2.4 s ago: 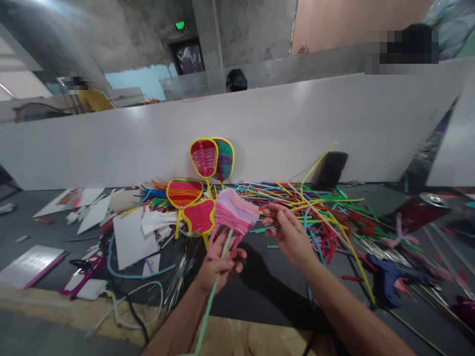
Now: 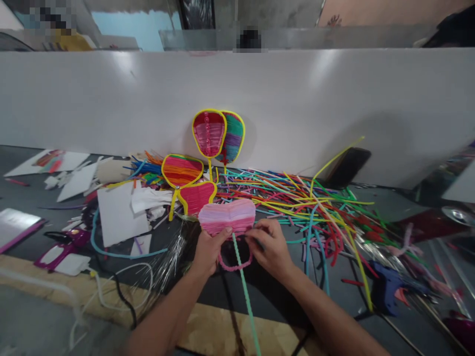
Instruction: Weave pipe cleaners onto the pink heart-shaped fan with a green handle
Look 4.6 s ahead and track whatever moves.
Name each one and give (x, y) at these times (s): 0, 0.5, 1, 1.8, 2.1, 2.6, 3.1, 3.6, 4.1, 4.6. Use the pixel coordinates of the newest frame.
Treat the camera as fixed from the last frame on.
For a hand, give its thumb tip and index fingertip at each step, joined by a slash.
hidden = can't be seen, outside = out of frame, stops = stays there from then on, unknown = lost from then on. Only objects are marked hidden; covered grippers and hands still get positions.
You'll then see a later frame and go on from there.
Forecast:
pink heart-shaped fan with green handle: (229, 225) (234, 228) (229, 224) (243, 224) (246, 221) (242, 221) stops
left hand: (234, 226)/(231, 218) (237, 230)/(235, 220) (229, 226)/(227, 217) (229, 227)/(231, 221) (230, 228)/(231, 224) (231, 230)/(229, 228) (232, 229)/(231, 225) (235, 228)/(233, 222) (237, 227)/(235, 222) (231, 226)/(230, 221)
right hand: (250, 238)/(245, 233) (249, 241)/(245, 240) (265, 227)/(260, 225) (255, 231)/(254, 232) (258, 228)/(258, 233) (258, 226)/(256, 228) (242, 247)/(241, 243) (243, 242)/(242, 240) (251, 232)/(247, 230) (245, 240)/(245, 239)

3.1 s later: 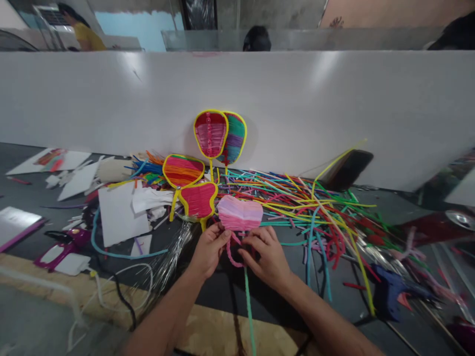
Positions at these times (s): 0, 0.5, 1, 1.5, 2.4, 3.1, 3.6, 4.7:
pink heart-shaped fan with green handle: (241, 222) (243, 220) (243, 225) (242, 222) (236, 222) (242, 225) (253, 220) (238, 217)
left hand: (234, 230)/(232, 226) (237, 229)/(235, 223) (238, 228)/(237, 223) (233, 227)/(232, 222) (235, 231)/(229, 219) (239, 235)/(233, 226) (243, 247)/(241, 230) (239, 248)/(235, 232)
right hand: (243, 248)/(243, 245) (244, 243)/(243, 242) (253, 233)/(248, 232) (247, 241)/(246, 241) (247, 240)/(269, 209) (254, 231)/(248, 238) (258, 229)/(257, 231) (260, 244)/(258, 232)

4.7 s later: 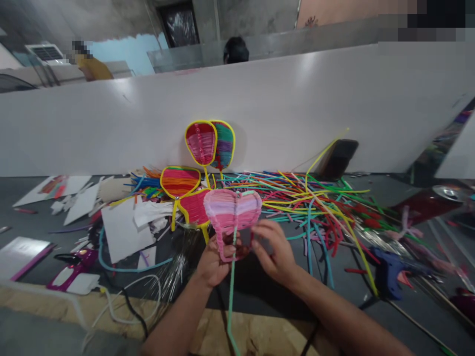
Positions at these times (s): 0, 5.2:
pink heart-shaped fan with green handle: (234, 219) (227, 234)
left hand: (238, 248)/(233, 233) (216, 239)/(213, 231)

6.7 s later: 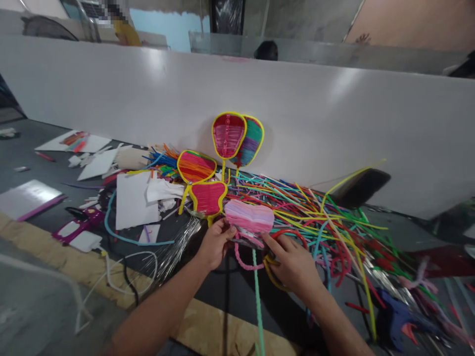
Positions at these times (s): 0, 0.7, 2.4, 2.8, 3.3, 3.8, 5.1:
pink heart-shaped fan with green handle: (249, 223) (251, 230) (238, 217) (233, 217) (232, 215) stops
scissors with red and yellow handles: (270, 250) (271, 254) (306, 244) stops
left hand: (238, 227)/(236, 222) (241, 230)/(238, 226) (235, 224)/(233, 220) (238, 228)/(230, 217) (237, 226)/(233, 218) (238, 226)/(234, 217) (233, 222)/(229, 214)
right hand: (274, 253)/(262, 233) (271, 257)/(259, 236) (236, 245)/(239, 236) (244, 242)/(244, 247) (243, 235)/(241, 228) (245, 233)/(242, 230) (243, 241)/(238, 225)

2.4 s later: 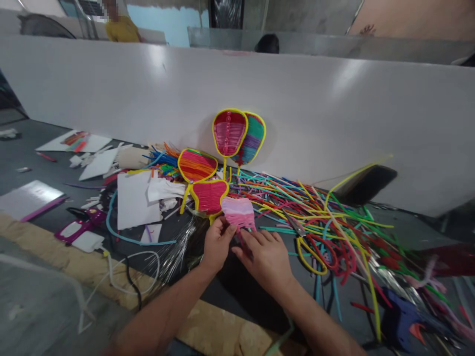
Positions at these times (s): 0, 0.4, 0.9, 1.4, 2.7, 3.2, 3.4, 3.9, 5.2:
pink heart-shaped fan with green handle: (240, 217) (235, 216) (234, 215) (233, 216) (231, 214) (239, 212) (235, 204) (235, 202) (243, 222)
left hand: (237, 224)/(235, 219) (240, 228)/(232, 216) (239, 225)/(234, 217) (240, 226)/(235, 217) (235, 221)/(230, 214) (229, 223)/(225, 210) (227, 218)/(221, 208) (228, 217)/(224, 207) (252, 246)/(251, 236)
right hand: (238, 245)/(241, 236) (246, 241)/(247, 247) (245, 235)/(243, 228) (247, 233)/(244, 229) (245, 240)/(240, 225) (273, 238)/(268, 246) (254, 236)/(253, 239) (250, 230)/(252, 235) (253, 234)/(248, 231)

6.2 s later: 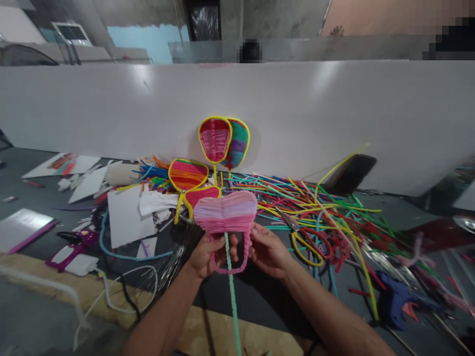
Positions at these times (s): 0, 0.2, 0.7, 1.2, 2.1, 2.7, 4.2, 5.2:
pink heart-shaped fan with green handle: (226, 221) (225, 220) (227, 220) (214, 214) (206, 211) (211, 210) (225, 224) (232, 227)
scissors with red and yellow handles: (301, 236) (301, 236) (301, 236) (302, 234) (300, 239) (236, 251) (269, 272) (269, 272)
left hand: (228, 238)/(232, 240) (226, 239)/(227, 240) (228, 240)/(227, 245) (217, 231)/(222, 232) (199, 218)/(208, 226) (204, 220)/(209, 232) (217, 223)/(223, 245) (225, 227)/(230, 249)
right hand: (250, 231)/(248, 233) (251, 232)/(244, 236) (250, 234)/(244, 240) (295, 230)/(289, 226) (290, 249)/(291, 224) (237, 252)/(232, 229) (244, 247)/(235, 243) (244, 244)/(242, 250)

